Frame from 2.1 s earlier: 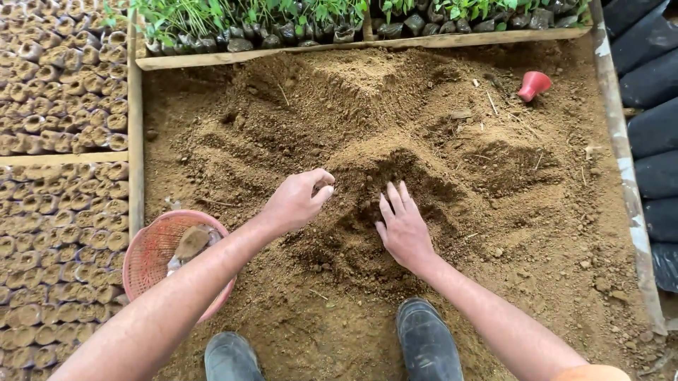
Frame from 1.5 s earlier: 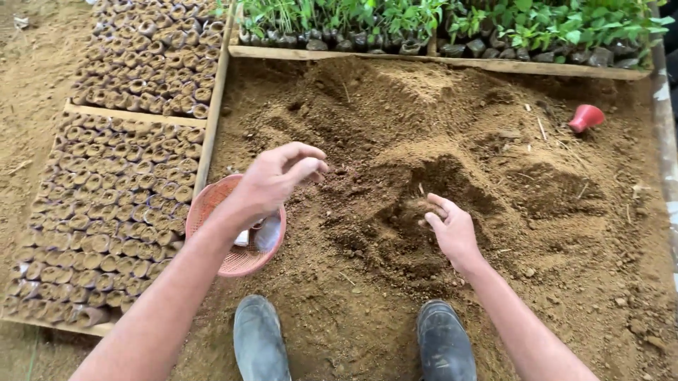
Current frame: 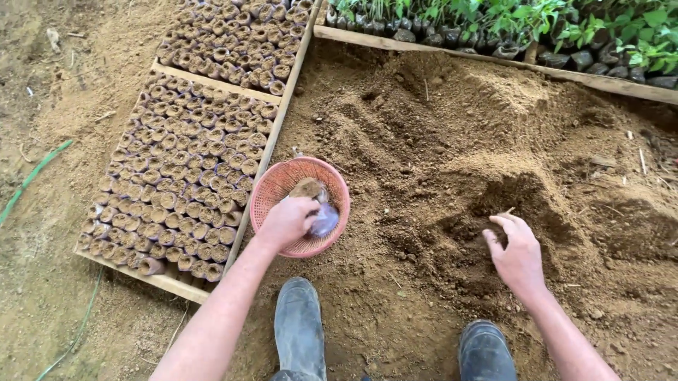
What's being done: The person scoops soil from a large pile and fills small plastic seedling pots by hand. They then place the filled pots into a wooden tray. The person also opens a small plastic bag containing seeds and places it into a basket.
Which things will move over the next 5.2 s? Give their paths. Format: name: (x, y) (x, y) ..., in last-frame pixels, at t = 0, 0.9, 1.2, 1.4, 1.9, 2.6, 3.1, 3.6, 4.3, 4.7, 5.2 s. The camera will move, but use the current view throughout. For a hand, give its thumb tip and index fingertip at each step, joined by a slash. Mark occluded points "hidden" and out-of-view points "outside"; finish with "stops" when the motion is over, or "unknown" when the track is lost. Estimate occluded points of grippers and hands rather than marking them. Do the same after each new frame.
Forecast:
small clear plastic seedling bag: (324, 220) (326, 219) (326, 219) (325, 221) (326, 217) (459, 216) (547, 257) (614, 316) outside outside (631, 302)
left hand: (317, 221)/(319, 214) (316, 225)/(321, 217) (319, 220)/(316, 220) (318, 224)/(317, 219) (315, 220)/(310, 194) (464, 197)/(448, 169) (562, 236)/(543, 195) (602, 281)/(582, 287) outside outside (637, 260)/(609, 280)
right hand: (487, 230)/(491, 218) (473, 244)/(475, 229) (493, 234)/(489, 225) (488, 237)/(486, 226) (490, 238)/(486, 227) (482, 226)/(468, 214) (543, 245)/(531, 253) (596, 296)/(578, 282) outside outside/(667, 370) (616, 281)/(603, 290)

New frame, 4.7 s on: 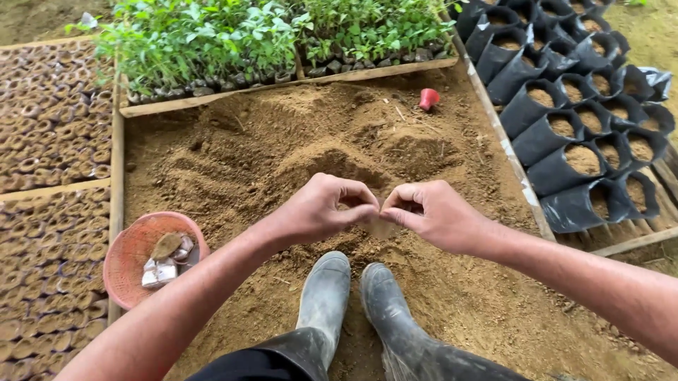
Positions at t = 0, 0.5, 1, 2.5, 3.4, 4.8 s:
small clear plastic seedling bag: (378, 221) (329, 190) (342, 174) (342, 188) (337, 192) (342, 184)
left hand: (376, 212)/(378, 216) (331, 165)/(327, 184) (334, 168)/(339, 150) (324, 145)/(337, 154) (319, 140)/(326, 152) (338, 162)/(340, 160)
right hand: (383, 213)/(381, 219) (336, 184)/(335, 194) (348, 170)/(345, 179) (354, 190)/(355, 198) (352, 194)/(352, 203) (348, 174)/(342, 187)

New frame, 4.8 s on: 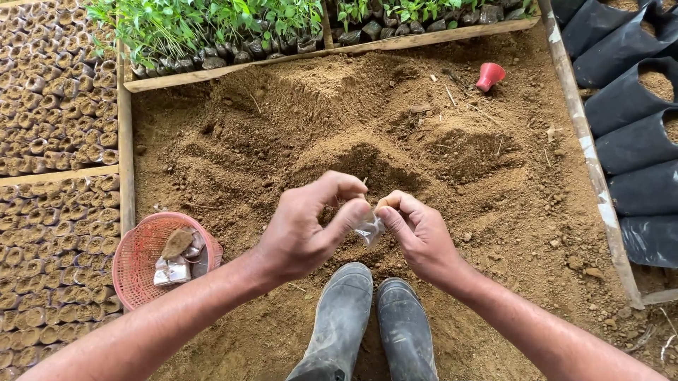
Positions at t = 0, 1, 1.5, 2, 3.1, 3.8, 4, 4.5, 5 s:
small clear plastic seedling bag: (369, 225) (351, 205) (344, 206) (384, 290) (289, 201) (335, 222) (324, 218) (318, 226) (319, 224)
left hand: (365, 206)/(368, 197) (348, 187)/(343, 166) (326, 191)/(318, 157) (407, 294)/(390, 190) (276, 195)/(290, 152) (328, 244)/(340, 241) (329, 242)/(331, 244) (321, 252)/(325, 245) (318, 255)/(322, 251)
right hand: (378, 207)/(369, 221) (360, 205)/(355, 212) (354, 202)/(361, 178) (369, 315)/(377, 247) (347, 235)/(353, 199) (341, 224)/(329, 204) (337, 223)/(318, 201) (349, 246)/(338, 200) (347, 230)/(335, 212)

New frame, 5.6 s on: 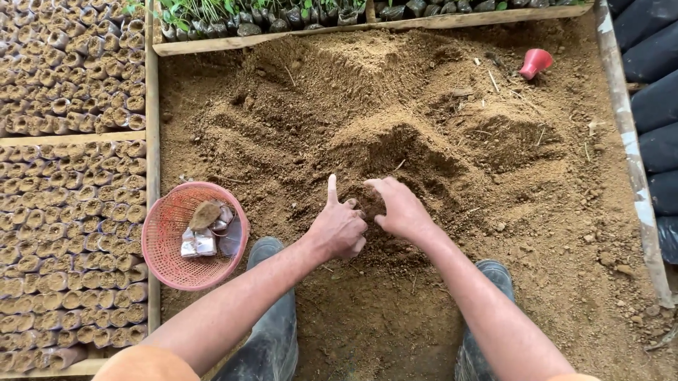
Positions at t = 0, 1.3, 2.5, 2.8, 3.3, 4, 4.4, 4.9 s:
left hand: (355, 234)/(354, 228) (345, 234)/(346, 232) (346, 232)/(343, 238) (353, 228)/(347, 231) (343, 235)/(346, 236) (342, 233)/(339, 235) (350, 233)/(348, 235) (343, 231)/(342, 231)
right hand: (379, 221)/(366, 184) (384, 222)/(371, 205) (369, 224)/(361, 201) (380, 237)/(347, 198) (381, 225)/(369, 209) (374, 243)/(373, 202) (370, 218)/(358, 195) (361, 241)/(361, 196)

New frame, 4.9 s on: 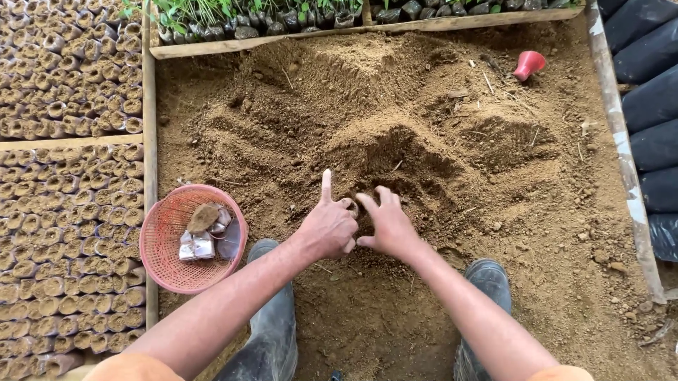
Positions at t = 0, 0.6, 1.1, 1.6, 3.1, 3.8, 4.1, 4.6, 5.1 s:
small clear plastic seedling bag: (349, 208) (350, 210) (352, 211) (352, 212) (337, 190) (327, 190) (339, 192) (343, 190) (345, 186)
left hand: (342, 233)/(341, 233) (347, 239)/(344, 232) (343, 239)/(340, 237) (350, 244)/(346, 232) (331, 165)/(350, 177) (323, 174)/(335, 179) (335, 173)/(347, 184) (342, 173)/(355, 186) (341, 168)/(355, 178)
right hand: (359, 243)/(359, 198) (369, 238)/(341, 201) (378, 232)/(367, 220) (366, 223)/(357, 218) (360, 195)/(331, 181) (376, 197)/(374, 188) (365, 178)/(350, 169) (367, 201)/(342, 176) (362, 204)/(343, 181)

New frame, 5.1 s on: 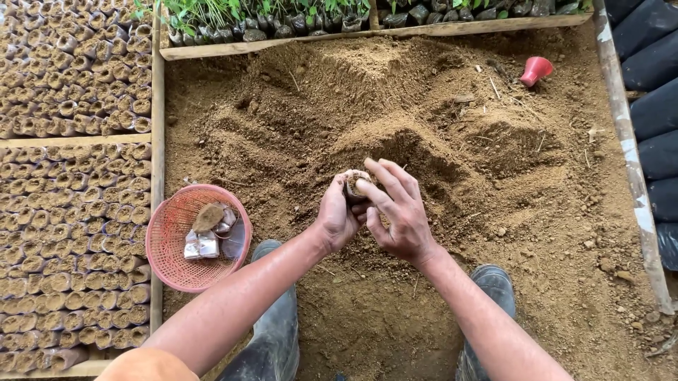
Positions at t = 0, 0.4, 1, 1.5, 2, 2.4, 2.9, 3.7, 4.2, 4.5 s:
small clear plastic seedling bag: (356, 188) (354, 188) (334, 185) (343, 193) (351, 190) (350, 192) (351, 193) (355, 203) (382, 190) (403, 179)
left hand: (352, 171)/(366, 181) (353, 175)/(363, 184) (331, 167)/(343, 181) (338, 177)/(348, 188) (349, 173)/(361, 185) (348, 175)/(361, 185) (347, 178)/(359, 187) (347, 180)/(357, 193) (357, 166)/(366, 189) (372, 185)/(370, 171)
right hand: (373, 207)/(355, 184) (371, 207)/(351, 184) (360, 233)/(352, 201) (399, 178)/(386, 176) (374, 195)/(370, 155) (363, 211)/(345, 181) (361, 212)/(341, 183) (352, 223)/(346, 182) (376, 203)/(378, 192) (400, 199)/(398, 185)

